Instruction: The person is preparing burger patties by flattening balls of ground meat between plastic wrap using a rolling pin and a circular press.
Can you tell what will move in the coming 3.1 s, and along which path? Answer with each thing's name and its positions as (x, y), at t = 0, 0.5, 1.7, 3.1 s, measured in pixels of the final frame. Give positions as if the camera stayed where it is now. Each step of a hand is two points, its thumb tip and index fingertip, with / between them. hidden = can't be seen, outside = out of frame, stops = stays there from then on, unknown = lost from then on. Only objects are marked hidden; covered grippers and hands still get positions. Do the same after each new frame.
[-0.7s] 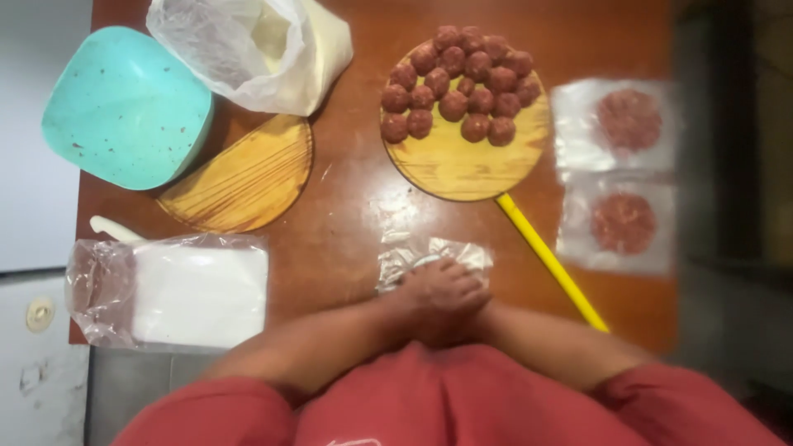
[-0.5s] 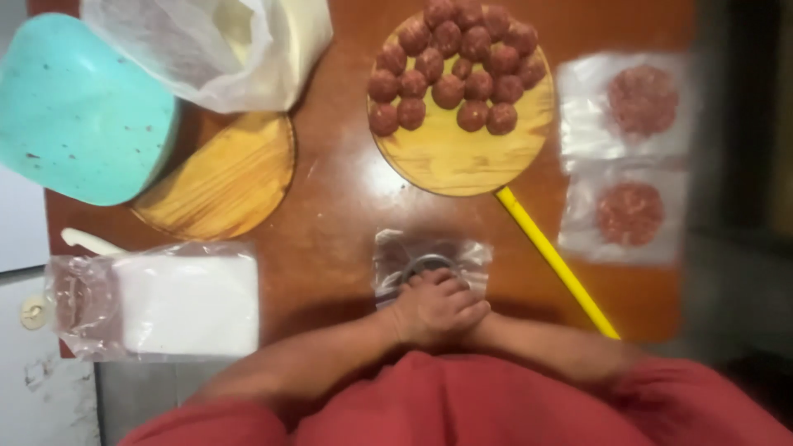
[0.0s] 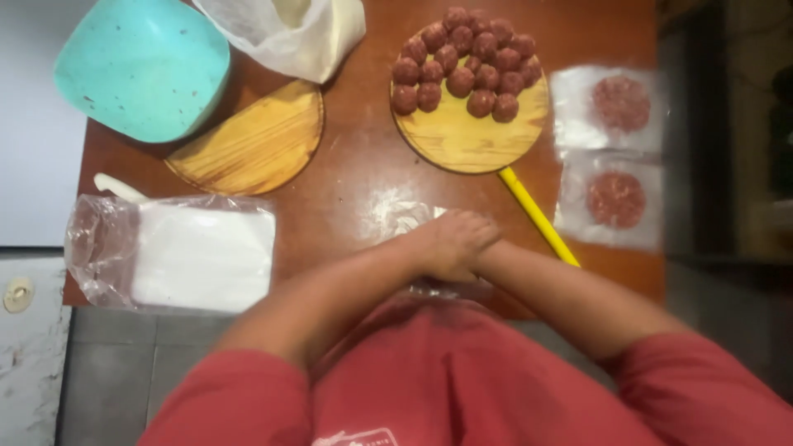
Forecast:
round metal burger press: (429, 225) (420, 226) (385, 196) (335, 180)
left hand: (482, 288)/(497, 235) (454, 255)/(470, 235) (428, 241)/(440, 212) (332, 168)/(315, 167)
right hand: (468, 250)/(492, 238) (475, 235)/(486, 218) (391, 175)/(399, 157) (471, 246)/(482, 224)

